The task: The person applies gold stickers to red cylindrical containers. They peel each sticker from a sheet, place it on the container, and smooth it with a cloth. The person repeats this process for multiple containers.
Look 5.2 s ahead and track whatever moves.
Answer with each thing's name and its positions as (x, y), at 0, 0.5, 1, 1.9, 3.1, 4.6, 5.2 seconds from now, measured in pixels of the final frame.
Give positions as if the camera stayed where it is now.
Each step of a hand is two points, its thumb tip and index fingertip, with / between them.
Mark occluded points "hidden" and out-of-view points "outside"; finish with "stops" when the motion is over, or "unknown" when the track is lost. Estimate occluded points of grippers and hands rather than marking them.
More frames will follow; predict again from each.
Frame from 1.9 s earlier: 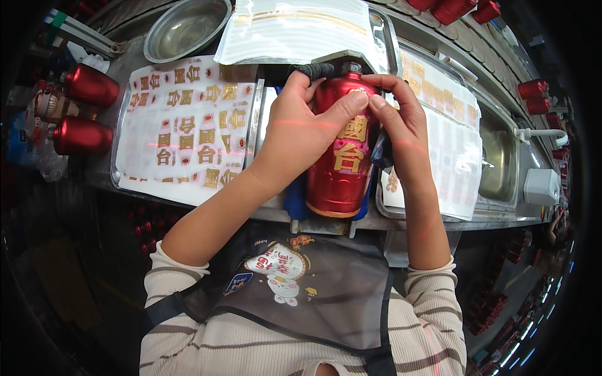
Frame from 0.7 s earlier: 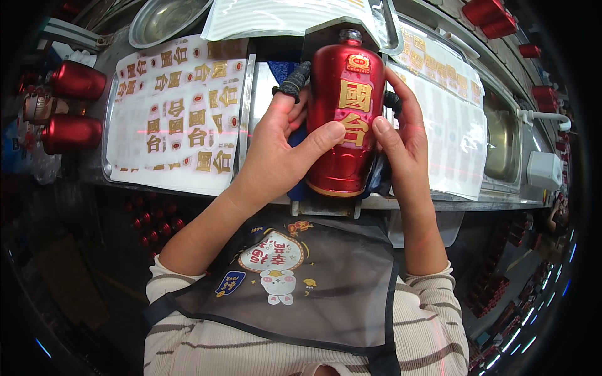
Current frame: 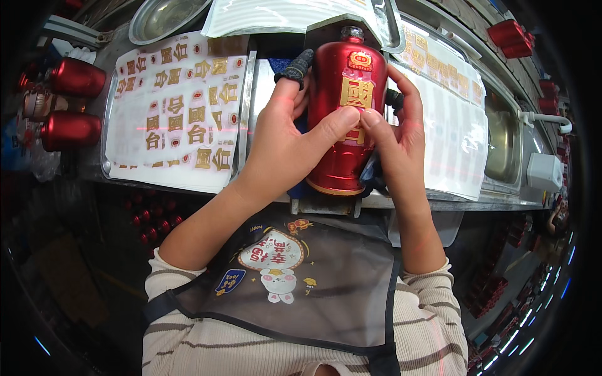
dark blue scraper card: (371, 169) (375, 149) (379, 146) (385, 141) (379, 182) (362, 128) (403, 131)
left hand: (356, 113)/(329, 75) (353, 89)/(330, 71) (364, 76)/(338, 59) (369, 73)/(331, 57) (350, 133)/(318, 92) (322, 124)/(313, 101) (344, 154)/(348, 128)
right hand: (362, 112)/(389, 66) (369, 90)/(386, 68) (368, 83)/(385, 67) (381, 82)/(379, 68) (364, 129)/(385, 84) (362, 166)/(360, 156) (412, 119)/(416, 116)

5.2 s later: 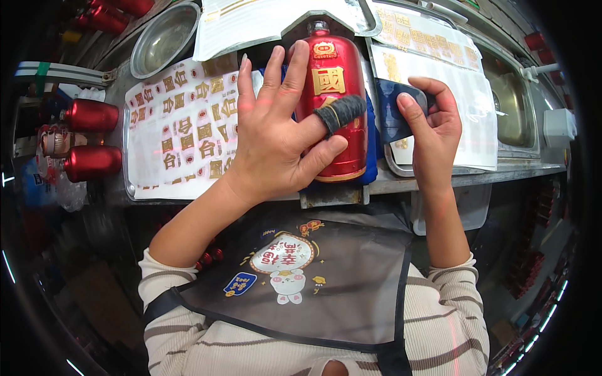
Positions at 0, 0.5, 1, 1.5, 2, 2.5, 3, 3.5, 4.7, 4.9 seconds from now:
dark blue scraper card: (397, 109) (365, 166) (366, 165) (388, 156) (354, 49) (379, 139) (395, 132) (374, 113) (480, 142) (500, 142)
gold band sticker with green emblem: hidden hidden hidden hidden hidden hidden hidden hidden (464, 108) (475, 112)
left hand: (339, 142)/(339, 116) (318, 105)/(309, 90) (325, 72)/(316, 59) (325, 110)/(320, 96) (318, 105)/(313, 90) (322, 130)/(324, 108) (331, 150)/(325, 133) (308, 136)/(307, 114) (239, 130)/(238, 100) (233, 133)/(231, 101)
right hand: (402, 95)/(406, 91) (341, 112)/(367, 93) (342, 117)/(370, 96) (376, 98)/(376, 93) (357, 59)/(353, 29) (383, 145)/(383, 127) (390, 124)/(403, 108) (375, 105)/(388, 92) (471, 115)/(493, 106) (486, 115)/(491, 118)

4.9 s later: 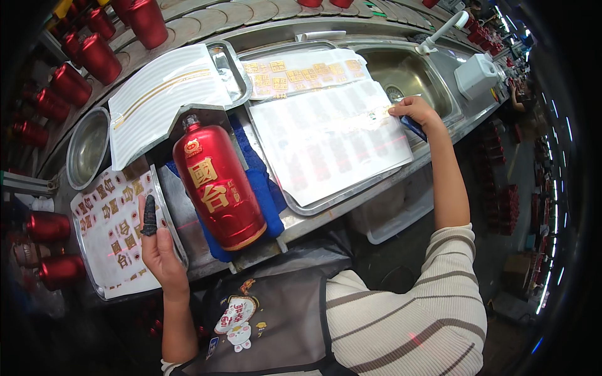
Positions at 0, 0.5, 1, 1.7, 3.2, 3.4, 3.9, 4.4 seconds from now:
dark blue scraper card: (413, 128) (420, 119) (439, 107) (317, 230) (292, 232) (292, 233) (291, 235) (295, 229)
gold band sticker with green emblem: (378, 115) (401, 102) (396, 75) (240, 210) stops
left hand: (159, 229)/(150, 202) (156, 233)/(148, 210) (221, 145)/(224, 125) (197, 228)/(189, 220) (218, 216)/(200, 182) stops
right hand: (390, 112)/(397, 111) (410, 103)/(414, 103) (418, 66)/(418, 65) (287, 191)/(293, 187) (253, 202)/(256, 163) (251, 202)/(255, 163) (248, 209)/(256, 163) (252, 199)/(255, 160)

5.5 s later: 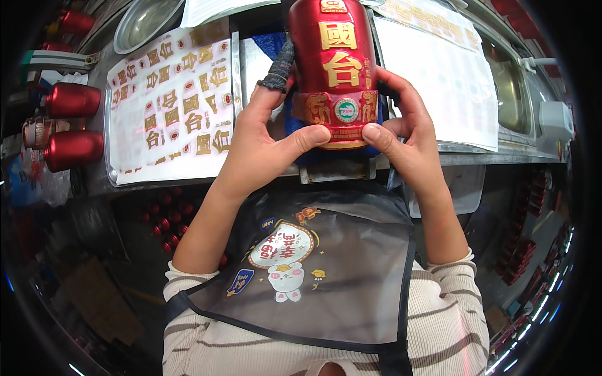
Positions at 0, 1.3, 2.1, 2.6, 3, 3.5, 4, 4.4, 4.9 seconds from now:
dark blue scraper card: (392, 177) (398, 178) (434, 105) (408, 125) (392, 116) (388, 151) (409, 133) (388, 124) (399, 158)
left hand: (330, 133)/(303, 71) (327, 129)/(304, 72) (326, 133)/(298, 73) (326, 126)/(295, 68) (351, 100)/(317, 71) (342, 172)/(333, 136) (324, 160)/(307, 127) (348, 146)/(331, 111) (341, 157)/(327, 127)
right hand: (361, 126)/(377, 72) (375, 122)/(378, 73) (437, 90)/(430, 75) (400, 115)/(415, 92) (392, 109)/(404, 93) (380, 152)/(392, 140) (397, 120)/(411, 108) (396, 109)/(406, 96) (378, 138)/(376, 124)

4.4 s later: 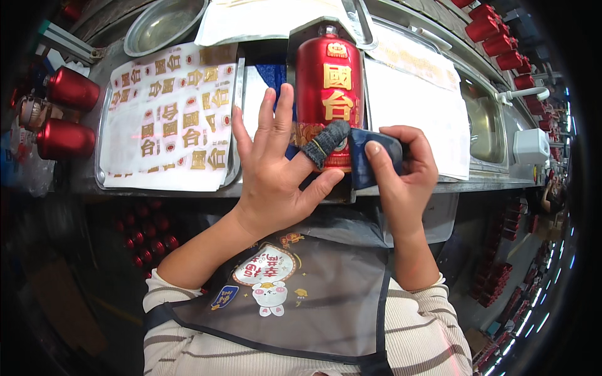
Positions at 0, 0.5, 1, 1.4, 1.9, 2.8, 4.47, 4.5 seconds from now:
dark blue scraper card: (373, 156) (381, 185) (388, 189) (395, 192) (364, 198) (371, 222) (389, 156) (388, 160)
gold band sticker with green emblem: (329, 138) (333, 139) (337, 140) (336, 141) (338, 141) (336, 144) (350, 139) (351, 139)
left hand: (336, 174)/(323, 142) (329, 184)/(317, 157) (329, 121)/(317, 101) (331, 131)/(307, 95) (339, 142)/(313, 110) (332, 179)/(307, 100) (338, 133)/(319, 99) (339, 134)/(321, 103)
right hand: (381, 143)/(389, 133) (363, 168)/(362, 155) (346, 186)/(337, 175) (369, 173)/(372, 162) (347, 146)/(370, 120) (372, 176)/(372, 144) (377, 157)/(398, 133) (373, 161)/(394, 139)

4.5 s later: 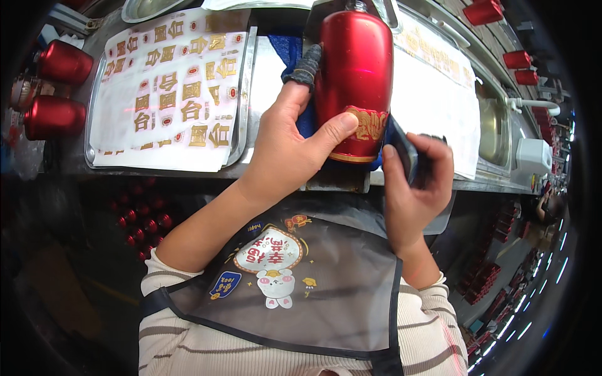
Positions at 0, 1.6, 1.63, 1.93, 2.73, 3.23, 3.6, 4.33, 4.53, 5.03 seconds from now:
dark blue scraper card: (402, 150) (394, 138) (379, 152) (378, 179) (412, 134) (382, 171) (379, 172) (385, 163) (409, 136) (398, 144)
gold band sticker with green emblem: (367, 124) (360, 125) (364, 125) (350, 125) (347, 125) (349, 122) (352, 122) (339, 120) stops
left hand: (355, 118)/(337, 82) (337, 160)/(347, 99) (343, 159)/(359, 97) (348, 153)/(339, 71) (351, 162)/(338, 71) (340, 110)/(314, 78) (350, 112)/(317, 82) (343, 140)/(306, 83) (340, 160)/(309, 78) (338, 157)/(310, 73)
right hand: (386, 149)/(410, 129) (378, 154)/(389, 143) (375, 157)/(386, 148) (371, 177)/(380, 167) (419, 121)/(423, 109) (377, 123)/(377, 110) (370, 120)/(375, 106) (379, 119)/(374, 108) (425, 122)/(415, 108) (401, 127)/(408, 122)

